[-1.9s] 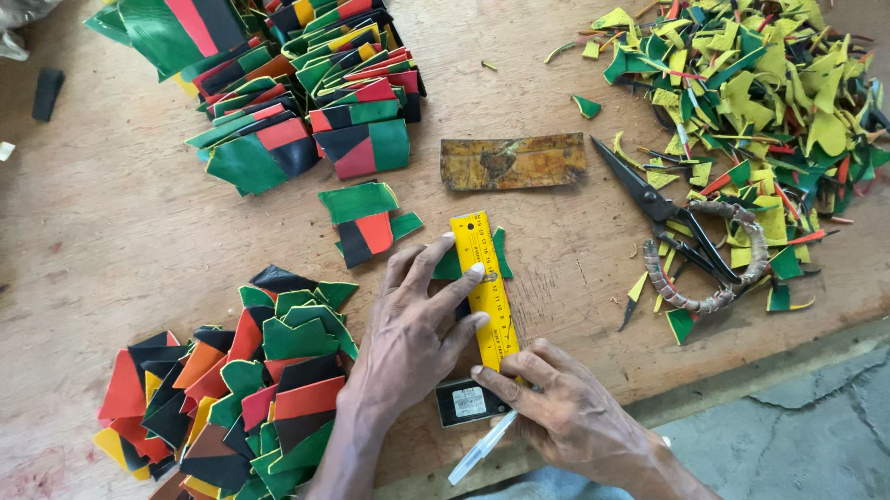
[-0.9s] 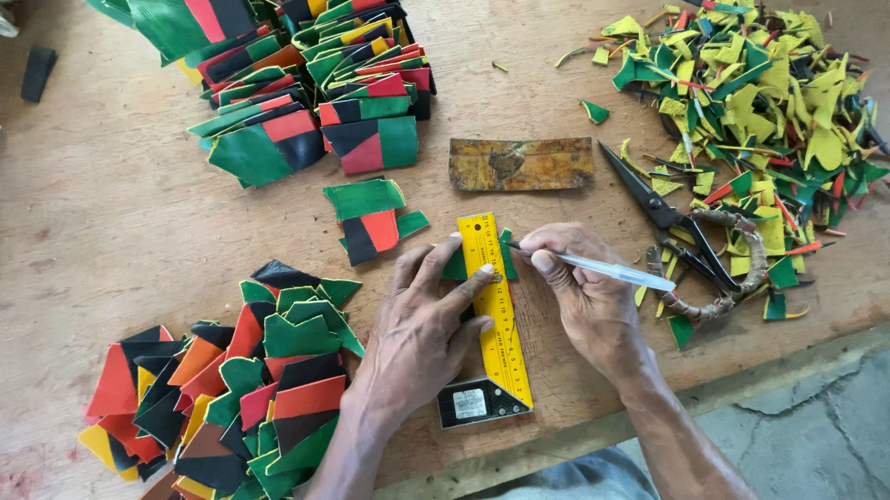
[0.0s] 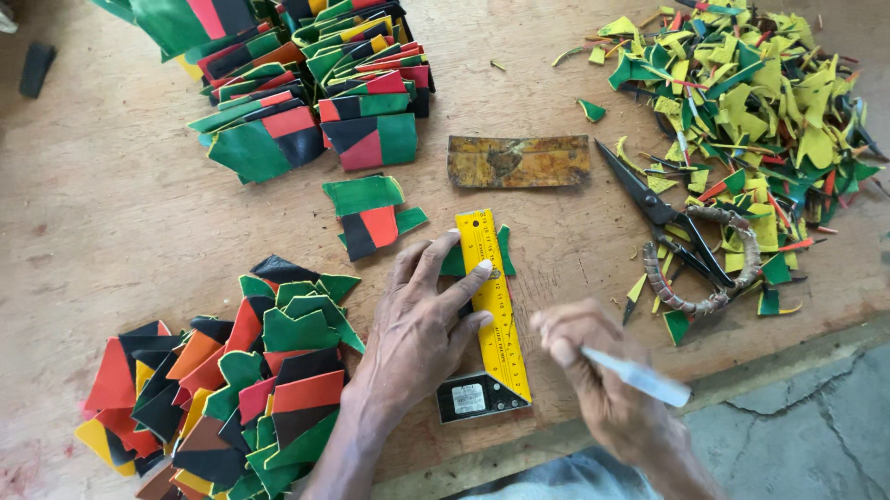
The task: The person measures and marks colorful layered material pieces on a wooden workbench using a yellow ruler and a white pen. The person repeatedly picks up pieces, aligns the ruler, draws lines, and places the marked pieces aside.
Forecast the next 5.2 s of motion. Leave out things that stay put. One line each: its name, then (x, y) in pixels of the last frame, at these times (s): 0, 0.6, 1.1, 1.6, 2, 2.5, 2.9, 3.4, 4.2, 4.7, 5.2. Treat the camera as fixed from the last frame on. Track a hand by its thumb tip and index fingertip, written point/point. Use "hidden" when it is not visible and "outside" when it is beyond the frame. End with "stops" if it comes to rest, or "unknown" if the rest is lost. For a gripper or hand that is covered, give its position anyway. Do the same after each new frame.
yellow try-square ruler: (491, 303) (553, 287) (580, 272) (539, 290) (493, 301) stops
white pen: (626, 371) (545, 428) (554, 386) (517, 441) (474, 444) (474, 446) (471, 446) (473, 444) (480, 435) (627, 318) (610, 314)
green, red and black patchwork piece with long green strip: (503, 258) (488, 275) (489, 281) (489, 282) (515, 288) stops
left hand: (486, 322)/(486, 270) (493, 326)/(459, 227) (467, 303)/(459, 239) (464, 325)/(478, 267) (468, 319)/(468, 254) (466, 320)/(483, 264) (466, 319)/(482, 261) (467, 318)/(482, 262) (491, 329)/(483, 260) (488, 323)/(488, 266) (490, 323)/(488, 266)
right hand: (555, 351)/(551, 348) (535, 413)/(533, 357) (554, 389)/(552, 333) (531, 414)/(519, 362) (520, 426)/(485, 376) (511, 425)/(480, 372) (507, 422)/(476, 369) (495, 421)/(476, 369) (510, 416)/(476, 369) (559, 306)/(553, 289) (541, 309)/(538, 299)

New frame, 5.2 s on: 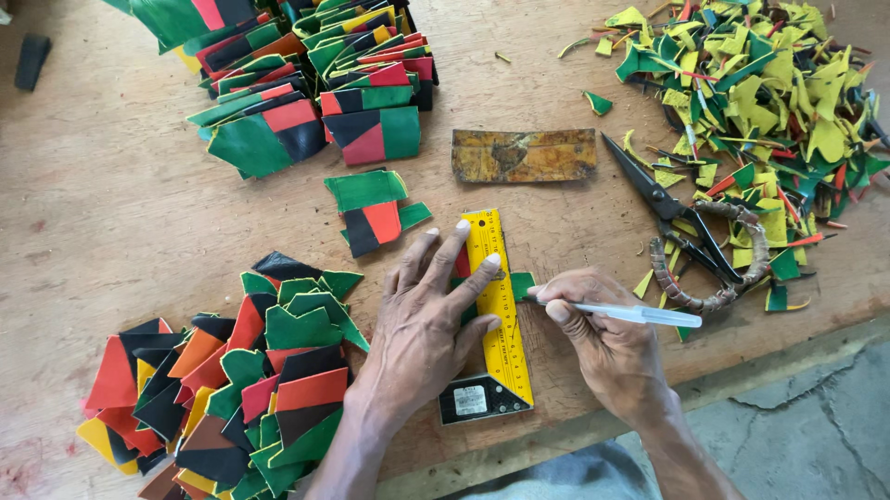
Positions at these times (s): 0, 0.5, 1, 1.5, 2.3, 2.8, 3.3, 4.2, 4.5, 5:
yellow try-square ruler: (495, 300) (496, 300) (495, 300) (495, 300) (496, 299) (495, 298) (495, 298) (577, 284) stops
white pen: (619, 312) (606, 294) (586, 239) (596, 228) (591, 227) (600, 258) (490, 380) (529, 378) (527, 378) (532, 372)
green, red and black patchwork piece with long green strip: (516, 285) (517, 283) (518, 283) (518, 283) (517, 282) (518, 282) (519, 285) (426, 250) (380, 219) (373, 221)
red, brown and green striped patchwork piece: (307, 415) (307, 415) (307, 415) (307, 415) (307, 415) (307, 415) (307, 415) (307, 415) (307, 415) (335, 409)
left hand: (496, 322)/(493, 264) (496, 322)/(493, 264) (496, 322)/(493, 264) (494, 321)/(493, 254) (496, 323)/(492, 254) (495, 322)/(492, 255) (482, 322)/(469, 239) (425, 290)/(393, 210) (387, 262)/(363, 192) (329, 355)/(327, 317)
right hand: (548, 308)/(545, 297) (536, 294)/(537, 281) (523, 241)/(526, 232) (533, 230)/(530, 225) (529, 231)/(527, 226) (534, 265)/(535, 263) (503, 408)/(489, 348) (530, 399)/(544, 341) stops

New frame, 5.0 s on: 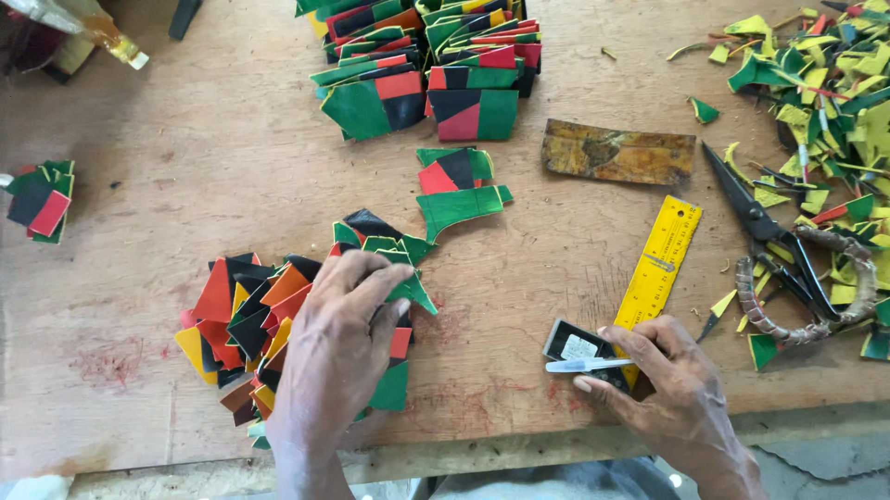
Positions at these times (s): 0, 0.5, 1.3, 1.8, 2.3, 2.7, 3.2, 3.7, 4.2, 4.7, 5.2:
yellow try-square ruler: (651, 283) (653, 284) (652, 284) (650, 279) (649, 278) (651, 279) (660, 275) (564, 300) stops
white pen: (588, 364) (590, 363) (591, 362) (586, 364) (587, 361) (597, 371) (615, 388) (525, 425) (520, 433) stops
red, brown and green striped patchwork piece: (391, 364) (387, 356) (420, 376) (507, 325) (507, 325) (516, 328) (544, 301) (538, 274) (574, 282) stops
patchwork piece with notched green end and red corner: (380, 310) (380, 310) (380, 310) (448, 353) (450, 341) (389, 324) stops
left hand: (404, 305)/(408, 269) (395, 359)/(380, 297) (425, 362)/(419, 339) (475, 286)/(472, 253) (455, 362)/(447, 314) (500, 372)/(516, 276) (531, 330)/(547, 266) (532, 302)/(543, 235) (530, 302)/(553, 255) (522, 303)/(552, 257) (520, 303)/(554, 255)
right hand: (583, 388)/(602, 333) (584, 388)/(605, 332) (583, 393)/(605, 330) (593, 388)/(604, 328) (589, 386)/(602, 326) (598, 389)/(609, 333) (613, 391)/(622, 337) (564, 427)/(550, 376) (549, 430)/(534, 373) stops

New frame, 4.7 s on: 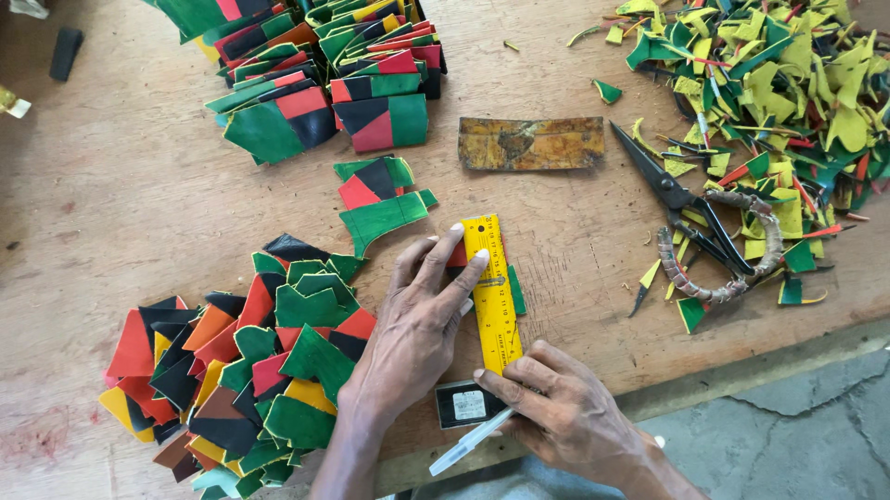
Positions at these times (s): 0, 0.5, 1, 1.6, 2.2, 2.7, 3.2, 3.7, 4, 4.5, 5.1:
yellow try-square ruler: (494, 301) (495, 300) (496, 298) (495, 300) (497, 299) (498, 303) (494, 302) (494, 304) (494, 301) (586, 271) (586, 260)
white pen: (473, 440) (472, 439) (474, 437) (474, 438) (476, 440) (665, 333) (601, 286) (616, 335) (484, 431) (551, 374) (570, 373)
red, brown and green striped patchwork piece: (510, 283) (512, 282) (512, 282) (513, 284) (514, 283) (515, 283) (513, 285) (513, 283) (511, 285) (482, 295) (479, 333)
left hand: (460, 308)/(482, 259) (458, 309)/(484, 256) (454, 306)/(485, 253) (487, 322)/(485, 257) (488, 324)/(486, 258) (490, 322)/(486, 257) (487, 322)/(497, 270) (488, 322)/(496, 270) (480, 320)/(478, 248) (481, 318)/(451, 235) (465, 373)/(498, 283)
right hand: (504, 430)/(478, 376) (503, 429)/(477, 373) (503, 426)/(478, 373) (505, 426)/(477, 372) (503, 427)/(479, 374) (591, 316)/(564, 296) (533, 278)/(533, 269) (540, 324)/(542, 318) (518, 412)/(480, 378) (549, 399)/(560, 338) (574, 381)/(568, 330)

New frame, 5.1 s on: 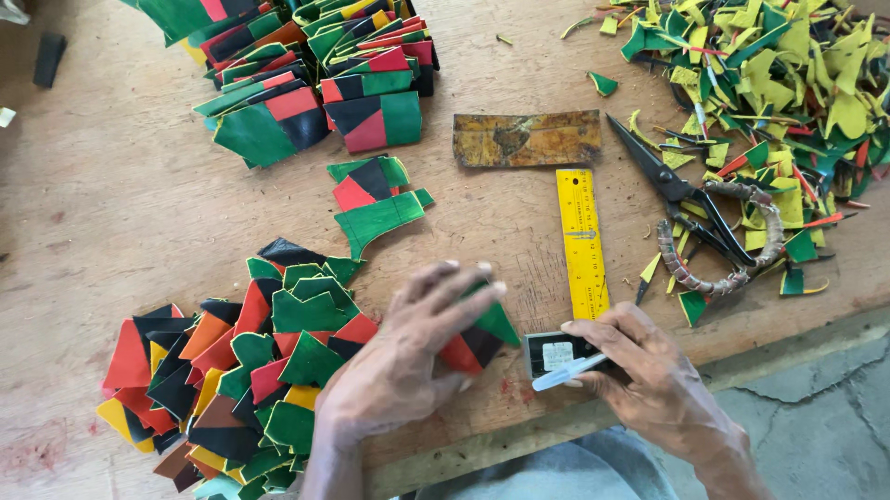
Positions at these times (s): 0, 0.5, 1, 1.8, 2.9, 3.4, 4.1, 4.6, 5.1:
yellow try-square ruler: (584, 256) (586, 258) (491, 300) (486, 298) (486, 297) (487, 298) stops
white pen: (570, 371) (568, 382) (489, 443) (477, 450) (479, 449) (482, 449) (605, 270) (574, 266) (580, 263)
red, brown and green striped patchwork piece: (477, 333) (472, 290) (463, 284) (459, 275) (459, 275) (461, 275) (452, 278) stops
left hand: (464, 375)/(495, 283) (468, 341)/(459, 233) (456, 313)/(449, 231) (453, 312)/(471, 254) (454, 309)/(472, 254) (456, 309)/(474, 256) (480, 324)/(478, 263) stops
right hand: (574, 379)/(567, 327) (574, 384)/(566, 329) (525, 424)/(493, 379) (511, 424)/(477, 377) (515, 421)/(479, 374) (516, 424)/(480, 374) (541, 262)/(537, 251) (513, 260)/(512, 251) (521, 256)/(519, 250)

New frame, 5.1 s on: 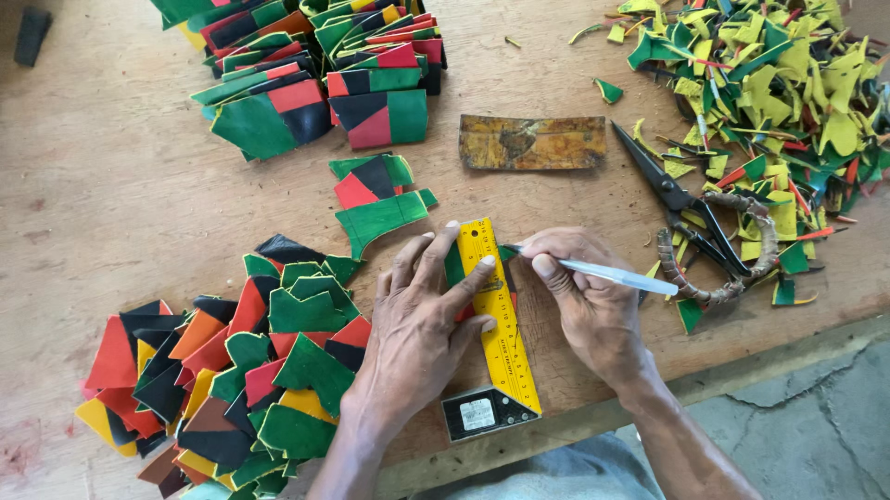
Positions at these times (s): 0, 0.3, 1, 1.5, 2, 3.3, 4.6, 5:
yellow try-square ruler: (495, 308) (494, 309) (493, 308) (531, 290) (582, 281) (582, 280) (478, 312) (482, 312)
white pen: (592, 269) (587, 273) (632, 381) (517, 410) (546, 376) (545, 366) (487, 460) (495, 458)
red, brown and green striped patchwork piece: (459, 279) (458, 279) (457, 279) (478, 285) (451, 262) (378, 198) stops
patchwork piece with notched green end and red corner: (324, 360) (324, 360) (324, 360) (324, 360) (324, 360) (468, 294) (491, 293) (454, 306)
left hand: (488, 325)/(489, 267) (488, 326)/(489, 268) (489, 332)/(489, 270) (485, 329)/(442, 235) (440, 271)/(413, 220) (444, 289)/(431, 257) (454, 334)/(453, 260) (461, 343)/(461, 269)
right hand: (534, 261)/(531, 254) (526, 265)/(525, 255) (558, 365)/(552, 354) (528, 423)/(521, 369) (541, 403)/(548, 339) (538, 398)/(544, 335) (513, 435)/(480, 390) (519, 438)/(485, 389)

